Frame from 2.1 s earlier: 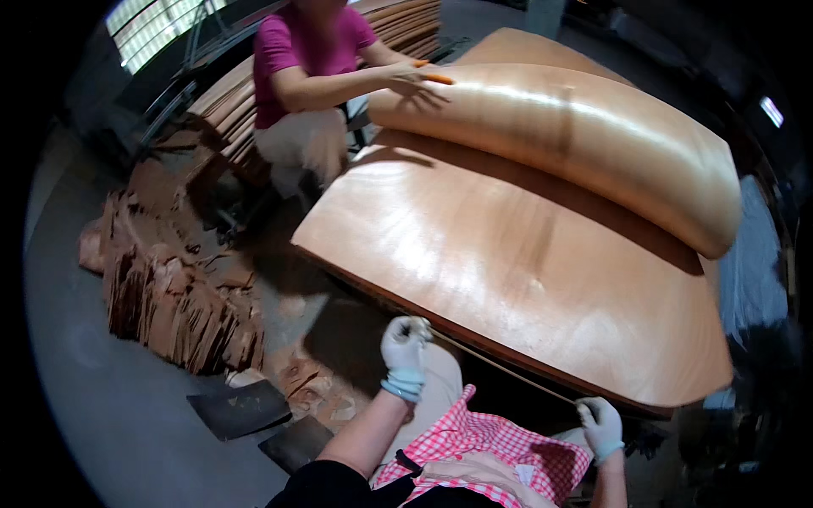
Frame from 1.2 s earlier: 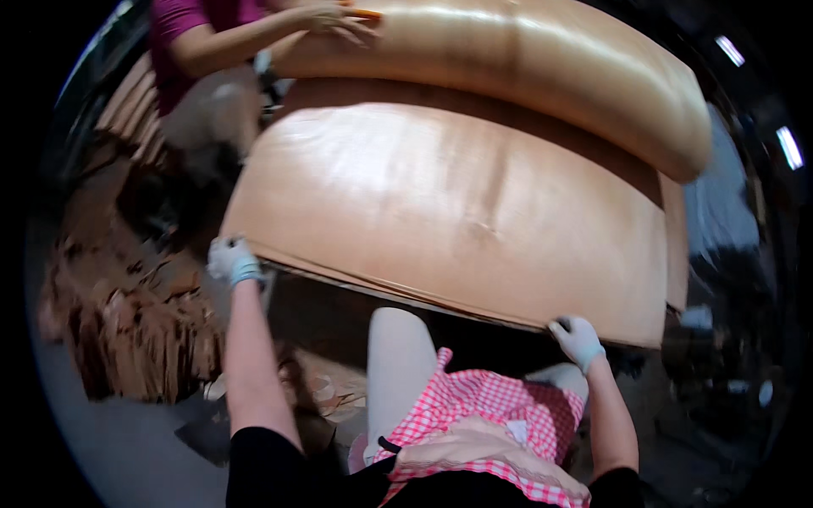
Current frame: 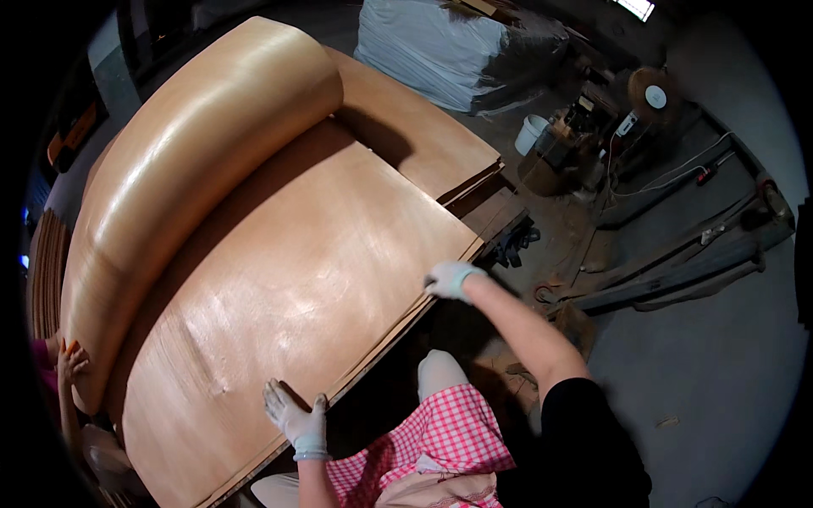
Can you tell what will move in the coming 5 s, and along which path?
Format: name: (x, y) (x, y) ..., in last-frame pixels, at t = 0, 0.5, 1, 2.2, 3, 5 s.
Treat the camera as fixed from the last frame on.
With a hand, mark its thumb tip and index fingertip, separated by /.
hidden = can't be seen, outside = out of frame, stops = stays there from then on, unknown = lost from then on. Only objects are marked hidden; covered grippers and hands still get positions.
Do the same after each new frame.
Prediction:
thin brown paper tape: (379, 345) (402, 325) (379, 350) (298, 451) (244, 477) (525, 216)
left hand: (321, 399)/(270, 381) (312, 410)/(266, 390) (342, 405)/(316, 396) (273, 470)/(265, 473) outside (317, 404)/(271, 383)
right hand: (429, 294)/(429, 288) (475, 246)/(476, 245) (417, 324)/(423, 315) (335, 431)/(336, 425) (351, 387)/(363, 376) (490, 239)/(496, 236)

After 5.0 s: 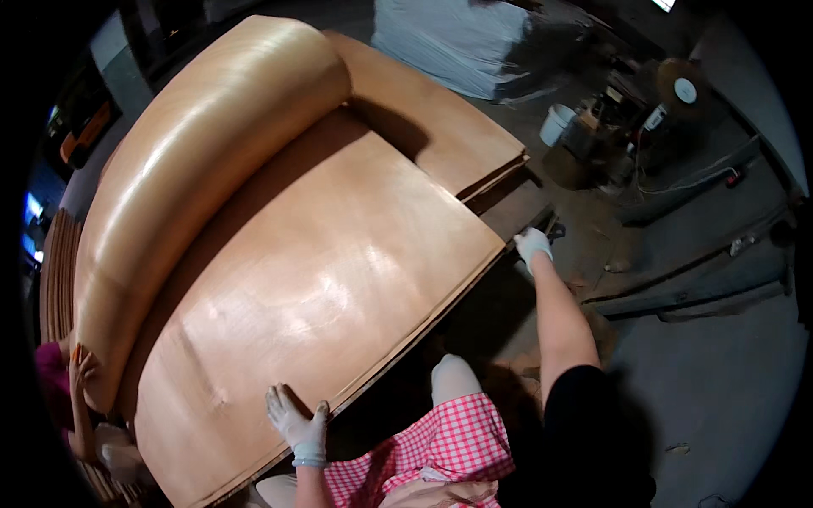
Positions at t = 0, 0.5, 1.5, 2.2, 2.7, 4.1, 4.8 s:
thin brown paper tape: (539, 217) (424, 381) (301, 469) (247, 482) (247, 481) (374, 359) (539, 218)
left hand: (317, 413)/(271, 392) (358, 456)/(338, 447) (272, 491)/(263, 492) (190, 506)/outside outside (311, 413)/(259, 396) (311, 415)/(264, 399)
right hand: (501, 242)/(508, 238) (356, 452)/(356, 440) (351, 440)/(351, 433) (348, 406)/(358, 397) (321, 413)/(333, 402) (433, 303)/(433, 299) (497, 242)/(504, 239)

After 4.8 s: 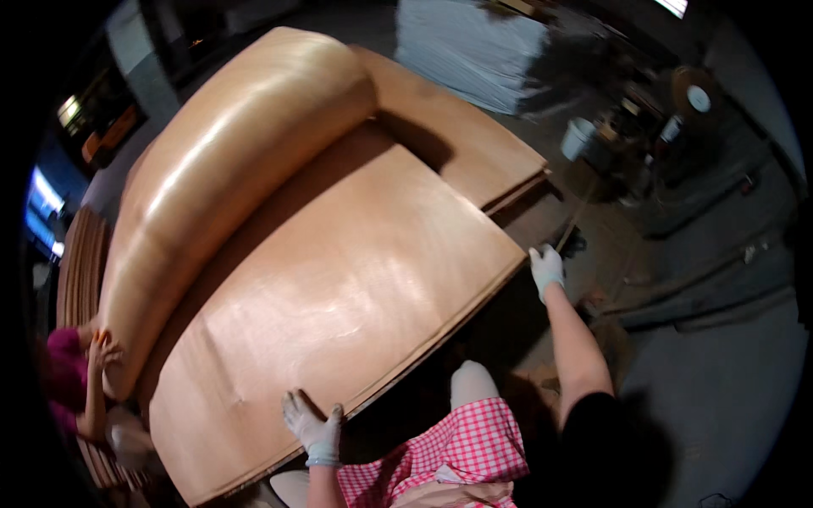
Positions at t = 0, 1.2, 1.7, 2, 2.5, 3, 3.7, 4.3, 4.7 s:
thin brown paper tape: (569, 229) (433, 422) (336, 450) (304, 466) (302, 479) (281, 465) (260, 463) (275, 458) (291, 447)
left hand: (338, 409)/(293, 390) (359, 466)/(360, 459) (306, 467)/(301, 468) (247, 490)/(241, 493) (242, 499)/(241, 501) (213, 497)/(216, 499) (196, 493)/(198, 497) (203, 494)/(202, 497) (201, 495)/(194, 506)
right hand: (529, 251)/(536, 249) (341, 472)/(336, 447) (377, 435)/(379, 428) (409, 401)/(411, 394) (404, 426)/(413, 418) (425, 363)/(431, 358) (408, 347)/(418, 352) (401, 364)/(417, 355) (396, 371)/(411, 362)

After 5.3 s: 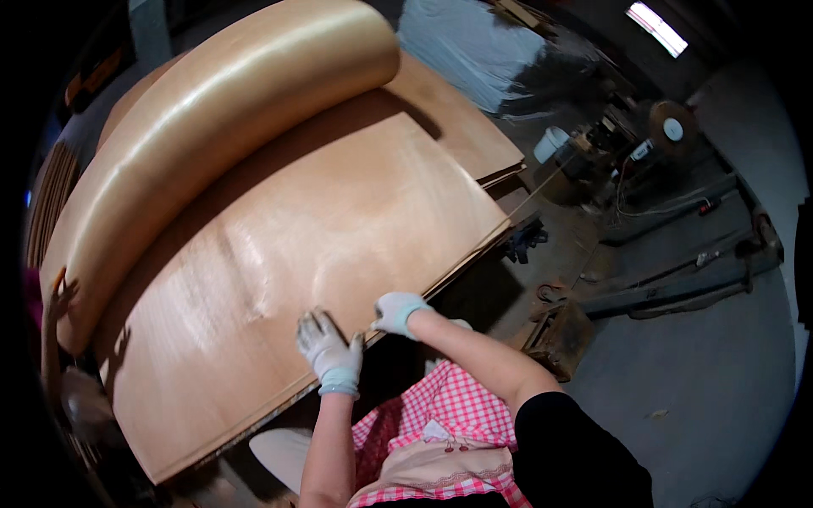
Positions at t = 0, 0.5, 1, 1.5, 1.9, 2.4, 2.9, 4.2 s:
thin brown paper tape: (432, 287) (422, 293) (563, 194) (479, 308) (303, 396) (245, 420) (272, 407) (439, 274)
left hand: (353, 336)/(309, 310) (338, 350)/(296, 322) (340, 346)/(303, 320) (398, 399)/(382, 389) (264, 425)/(258, 428) (157, 466)/(159, 472) (165, 469)/(161, 476) (360, 322)/(327, 299)
right hand: (377, 325)/(384, 317) (493, 236)/(492, 233) (511, 227)/(515, 229) (384, 411)/(382, 402) (360, 372)/(356, 365) (418, 303)/(428, 297) (400, 313)/(415, 301) (382, 316)/(390, 309)

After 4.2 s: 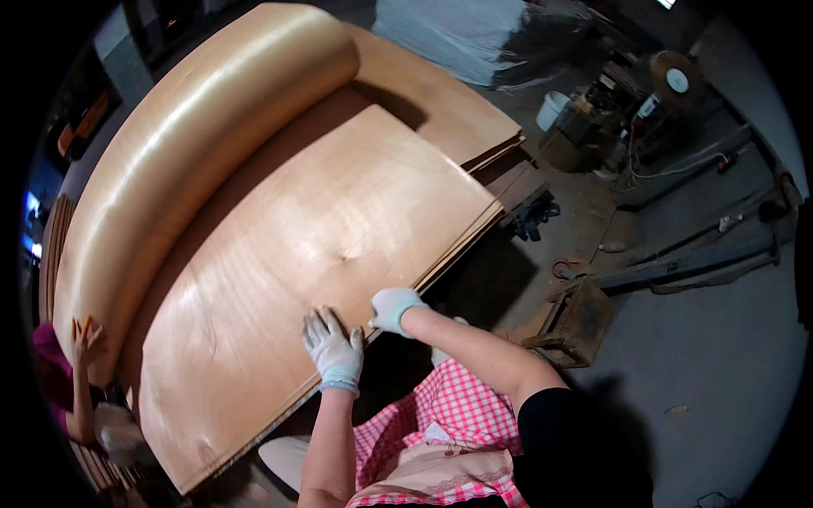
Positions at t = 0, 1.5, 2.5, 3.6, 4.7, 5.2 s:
thin brown paper tape: (429, 272) (424, 350) (268, 426) (398, 302) (434, 332) (308, 401)
left hand: (352, 330)/(318, 310) (362, 413)/(357, 408) (200, 475)/(199, 478) (333, 355)/(298, 332) (366, 414)/(356, 405) (266, 431)/(260, 435)
right hand: (374, 321)/(384, 312) (349, 428)/(346, 413) (391, 326)/(402, 317) (455, 250)/(455, 247) (357, 424)/(351, 409) (375, 360)/(376, 356)

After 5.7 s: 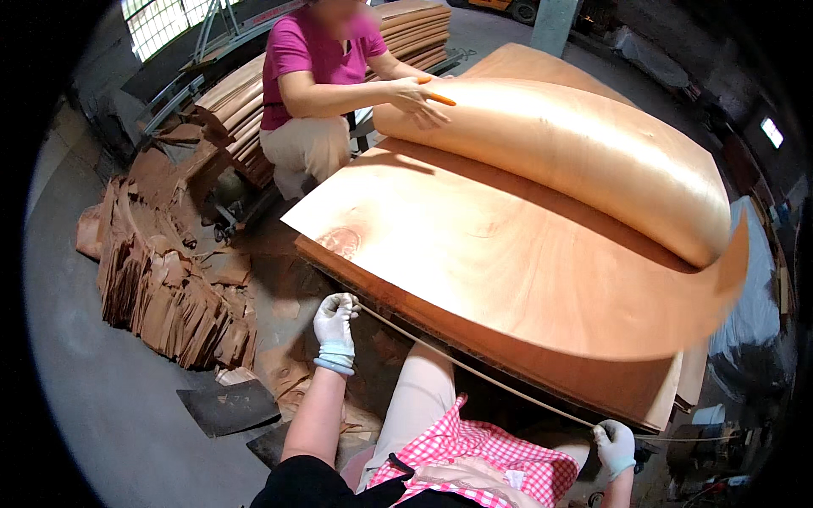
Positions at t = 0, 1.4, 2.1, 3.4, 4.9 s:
thin brown paper tape: (470, 370) (445, 334) (626, 413) (621, 448) (591, 452)
left hand: (347, 297)/(346, 295) (300, 245)/(268, 238) (533, 373)/(538, 327) (523, 438)/(527, 422) (501, 424)/(502, 422)
right hand: (596, 430)/(597, 432) (561, 392)/(569, 398) (583, 398)/(580, 396) (522, 437)/(520, 432) (504, 423)/(506, 405)

